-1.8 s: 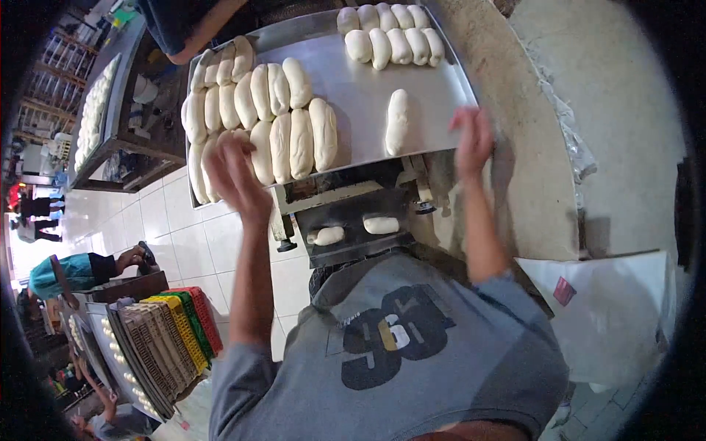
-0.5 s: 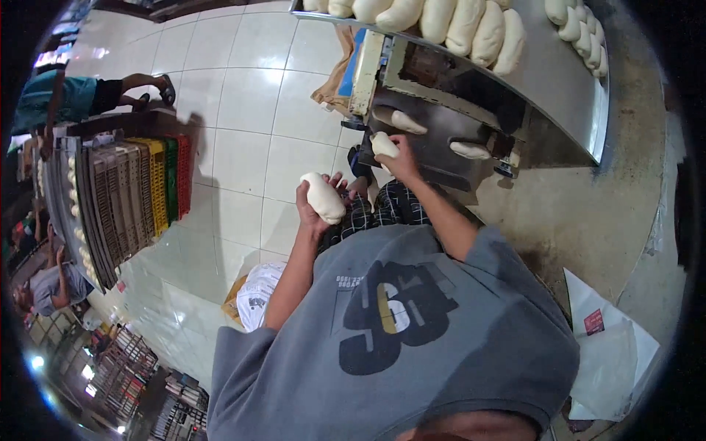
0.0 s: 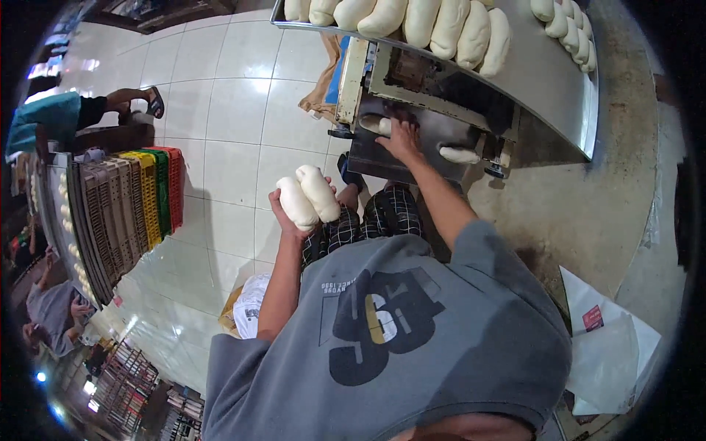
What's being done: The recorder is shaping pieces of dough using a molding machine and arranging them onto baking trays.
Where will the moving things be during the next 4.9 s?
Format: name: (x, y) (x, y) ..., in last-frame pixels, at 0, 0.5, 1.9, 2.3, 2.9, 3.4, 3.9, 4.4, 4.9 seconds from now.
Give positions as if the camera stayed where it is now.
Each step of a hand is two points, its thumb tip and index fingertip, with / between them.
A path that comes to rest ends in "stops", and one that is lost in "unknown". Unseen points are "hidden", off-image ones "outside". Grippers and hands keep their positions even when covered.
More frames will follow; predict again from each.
dough roll: (297, 204) (328, 189) (328, 186) (403, 154) (537, 33) stops
dough roll: (319, 193) (353, 184) (347, 188) (428, 163) (556, 49) stops
dough roll: (381, 126) (373, 178) (366, 194) (445, 173) (568, 63) stops
dough roll: (459, 154) (459, 154) (389, 198) (459, 185) (578, 76) stops
dough roll: hidden hidden (440, 144) (481, 183) (586, 85) stops
dough roll: hidden hidden hidden hidden (463, 125) (384, 123) (347, 196) (361, 190) (363, 192)
dough roll: hidden hidden (393, 140) (393, 140) (393, 140) (393, 140) (386, 142) (379, 184) (381, 186)
dough roll: hidden hidden hidden hidden (461, 150) (461, 150) (461, 150) (461, 150) (422, 171)
left hand: (274, 187)/(317, 169) (307, 170)/(338, 166) (357, 165)/(369, 171) (419, 134)/(428, 145) (425, 112)/(420, 112) (371, 181)/(363, 175) (332, 167)/(349, 179) (351, 162)/(377, 166) (358, 163)/(388, 167)
right hand: (381, 137)/(389, 114) (382, 175)/(383, 155) (452, 154)/(456, 139) (521, 193)/(524, 168) (503, 140)/(500, 143) (381, 138)/(382, 118) (385, 155)/(387, 133) (390, 171)/(394, 155) (406, 174)/(416, 153)

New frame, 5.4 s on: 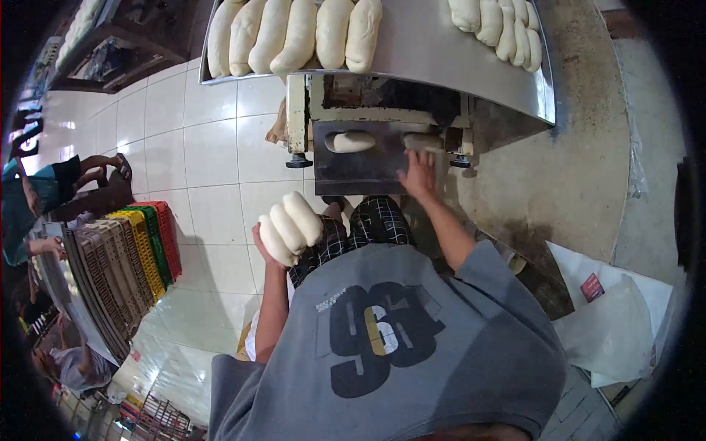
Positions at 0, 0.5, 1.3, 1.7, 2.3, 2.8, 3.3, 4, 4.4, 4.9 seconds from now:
dough roll: (275, 241) (284, 237) (269, 250) (369, 145) (479, 56) stops
dough roll: (288, 229) (299, 227) (279, 242) (405, 142) (503, 63) stops
dough roll: (303, 218) (315, 217) (296, 234) (442, 149) (521, 73) stops
dough roll: (422, 141) (381, 187) (323, 223) (471, 156) (536, 85) stops
dough roll: (353, 141) (353, 141) (350, 172) (506, 153) (548, 93) stops
dough roll: hidden hidden hidden hidden (422, 157) (379, 188) (298, 234) (300, 232) (317, 218) (321, 215)
dough roll: hidden hidden hidden hidden (357, 155) (357, 155) (349, 158) (313, 218) (333, 206) (338, 204)
dough roll: hidden hidden hidden hidden hidden hidden (357, 128) (347, 154) (350, 196) (356, 195)
dough roll: hidden hidden hidden hidden hidden hidden hidden (423, 155) (423, 155) (394, 180)
left hand: (255, 222)/(278, 210) (266, 215)/(286, 207) (266, 219)/(287, 211) (379, 81)/(404, 86) (352, 192)/(343, 196) (363, 176)/(369, 181) (272, 211)/(297, 213) (275, 214)/(306, 200) (297, 198)/(327, 187) (302, 190)/(334, 183)
right hand: (404, 171)/(411, 151) (372, 190)/(377, 172) (353, 171)/(351, 161) (504, 162)/(506, 124) (424, 174)/(422, 158) (374, 180)/(379, 173) (350, 170)/(348, 146) (356, 164)/(350, 143) (382, 167)/(381, 146) (404, 171)/(392, 167)

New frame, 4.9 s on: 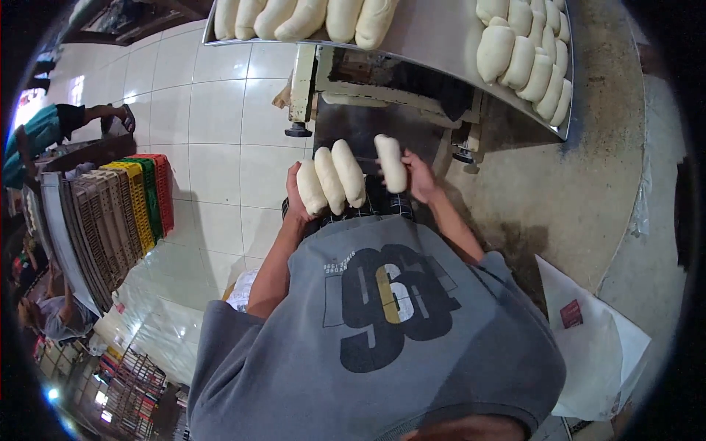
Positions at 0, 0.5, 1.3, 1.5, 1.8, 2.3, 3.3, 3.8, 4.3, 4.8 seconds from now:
dough roll: (311, 189) (271, 212) (243, 98) outside stops
dough roll: (330, 180) (284, 203) (287, 91) outside stops
dough roll: (349, 173) (299, 194) (323, 90) outside stops
dough roll: (390, 163) (318, 188) (353, 90) outside stops
dough roll: hidden (343, 133) (381, 77) hidden hidden hidden hidden hidden hidden hidden
long misshapen dough piece: hidden hidden hidden (360, 116) (360, 116) (360, 116) (355, 161) outside hidden hidden
dough roll: hidden hidden hidden hidden hidden (408, 136) (276, 213) (284, 188) (285, 206) (275, 202)
dough roll: hidden hidden hidden hidden hidden hidden hidden (369, 162) (400, 141) (294, 192)
left hand: (295, 162)/(328, 158) (248, 189)/(281, 169) (200, 42)/(256, 19) unknown
right hand: (401, 155)/(390, 149) (347, 138)/(350, 116) (380, 81)/(385, 55) unknown

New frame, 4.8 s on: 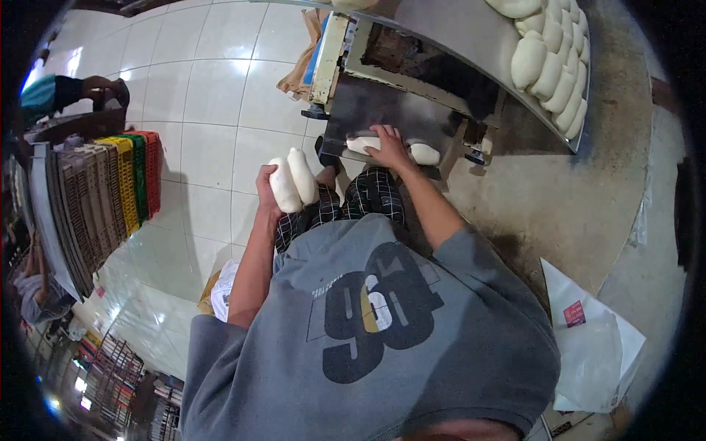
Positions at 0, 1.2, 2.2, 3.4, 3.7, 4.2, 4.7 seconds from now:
dough roll: (284, 185) (305, 181) (295, 170) hidden hidden hidden hidden
dough roll: (303, 176) (326, 174) (329, 164) hidden hidden hidden hidden
dough roll: (364, 144) (346, 168) (361, 165) hidden hidden hidden hidden
dough roll: hidden (366, 155) (399, 172) hidden hidden hidden hidden
dough roll: (425, 153) (425, 153) (427, 170) hidden hidden hidden hidden
dough roll: hidden hidden hidden (405, 151) (319, 167) (308, 179) (289, 194)
dough roll: hidden hidden hidden (367, 124) (362, 124) (342, 155) (305, 183)
dough roll: hidden hidden hidden (369, 113) (369, 113) (369, 113) (353, 122)
left hand: (275, 164)/(304, 157) (290, 153)/(316, 149) (290, 128)/(322, 123) (339, 156)/(336, 155) (329, 155)/(331, 160) (290, 158)/(316, 153) (272, 172)/(303, 162)
right hand: (366, 148)/(371, 130) (359, 156)/(370, 127) (426, 174)/(417, 137) (395, 150)/(412, 142) (373, 122)/(383, 113) (349, 150)/(349, 146) (353, 131)/(359, 115)

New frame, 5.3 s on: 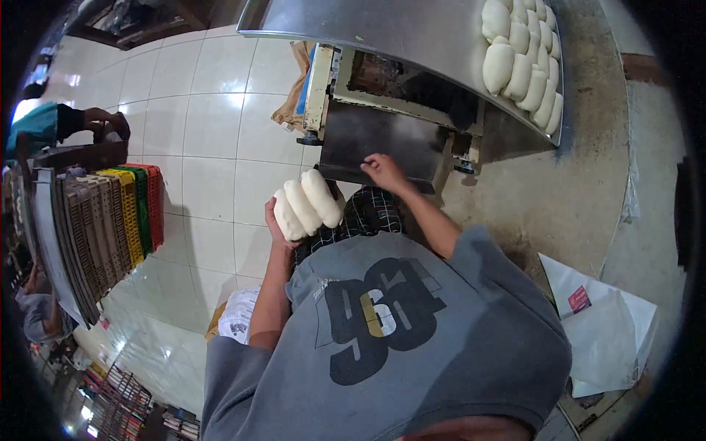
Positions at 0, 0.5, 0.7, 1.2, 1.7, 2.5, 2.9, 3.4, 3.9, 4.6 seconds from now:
dough roll: (288, 216) (282, 223) (284, 227) (298, 202) (296, 193) (267, 208) (274, 199) (281, 85) outside outside
dough roll: (302, 206) (296, 215) (300, 218) (316, 195) (314, 189) (277, 205) (287, 196) (324, 83) outside outside
dough roll: (321, 198) (314, 206) (317, 210) (335, 189) (332, 187) (295, 201) (307, 193) (363, 90) outside outside
dough roll: hidden (373, 135) (369, 136) (371, 159) (351, 176) (317, 185) (330, 181) (392, 95) outside outside
dough roll: hidden (423, 163) (423, 163) (423, 163) (423, 163) (405, 172) (408, 180) (424, 105) (414, 3) (414, 3)
dough roll: hidden hidden hidden hidden hidden hidden (403, 140) (403, 140) (403, 140) (334, 184)
left hand: (269, 198)/(296, 185) (262, 207)/(289, 194) (265, 211)/(292, 198) (283, 184)/(310, 177) (285, 173)/(315, 160) (253, 193)/(277, 170) (259, 184)/(290, 164) (248, 17)/(319, 16) (288, 130)/(294, 137) (319, 158)/(330, 168)
right hand: (362, 168)/(366, 162) (379, 163)/(384, 149) (378, 142)/(375, 125) (370, 152)/(366, 150) (360, 160)/(350, 160) (412, 167)/(408, 166) (432, 157)/(390, 155) (471, 67)/(409, 55) (376, 154)/(379, 150) (351, 166)/(350, 153)

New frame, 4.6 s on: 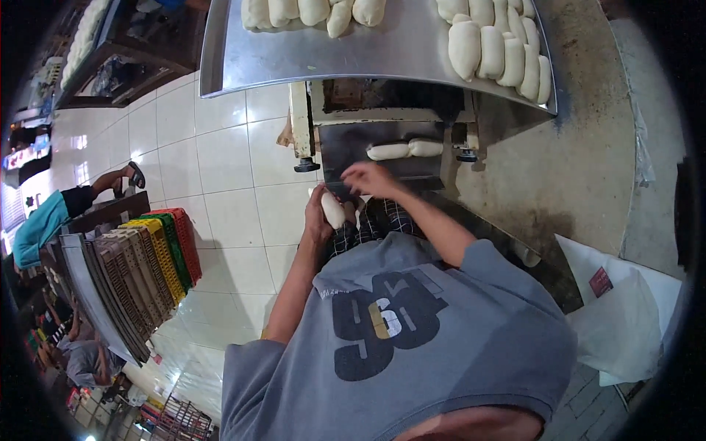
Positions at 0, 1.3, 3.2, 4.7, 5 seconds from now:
metal baking tray: (397, 33) (397, 33) (397, 33) (365, 44) (360, 36)
dough roll: (457, 0) (457, 0) (457, 0) (397, 55) (392, 73)
dough roll: (484, 12) (484, 12) (484, 12) (431, 81) (426, 92)
dough roll: (504, 20) (504, 20) (504, 20) (456, 99) (451, 105)
dough roll: (519, 29) (519, 29) (519, 29) (473, 116) (468, 115)
dough roll: (534, 39) (534, 39) (534, 39) (493, 129) (488, 126)
dough roll: (464, 49) (464, 49) (464, 49) (373, 116) (374, 129)
dough roll: (491, 53) (491, 53) (491, 53) (404, 132) (401, 140)
dough roll: (512, 62) (512, 62) (512, 62) (430, 147) (425, 151)
dough roll: (529, 72) (529, 72) (529, 72) (452, 167) (447, 161)
dough roll: (544, 79) (544, 79) (544, 79) (473, 181) (466, 168)
dough roll: outside outside outside outside (218, 13)
dough roll: outside outside outside outside (249, 11)
dough roll: outside outside outside outside (279, 9)
dough roll: outside outside outside outside (305, 9)
dough roll: outside outside outside outside (322, 12)
dough roll: (256, 12) (256, 12) (256, 12) (227, 29) (227, 61)
dough roll: (284, 10) (284, 10) (284, 10) (248, 31) (248, 59)
dough roll: (313, 10) (313, 10) (313, 10) (273, 36) (275, 61)
dough roll: (341, 17) (341, 17) (341, 17) (297, 35) (298, 58)
dough roll: (370, 11) (370, 11) (370, 11) (325, 47) (326, 64)
dough roll: (331, 208) (323, 215) (244, 36) (189, 69) (202, 107)
dough roll: (388, 151) (344, 204) (281, 64) (227, 87) (243, 113)
dough roll: (426, 148) (364, 191) (327, 50) (230, 81) (246, 115)
dough roll: hidden (363, 146) (358, 52) (263, 90) (277, 116)
dough roll: hidden (425, 142) (395, 41) (297, 99) (310, 116)
left hand: (319, 180)/(332, 187) (307, 198)/(334, 187) (183, 42)/(212, 43) outside/(209, 22) (181, 29)/(199, 51)
right hand: (352, 182)/(349, 168) (365, 197)/(367, 172) (426, 9)/(405, 19) (534, 98)/(524, 108) (538, 93)/(523, 94)

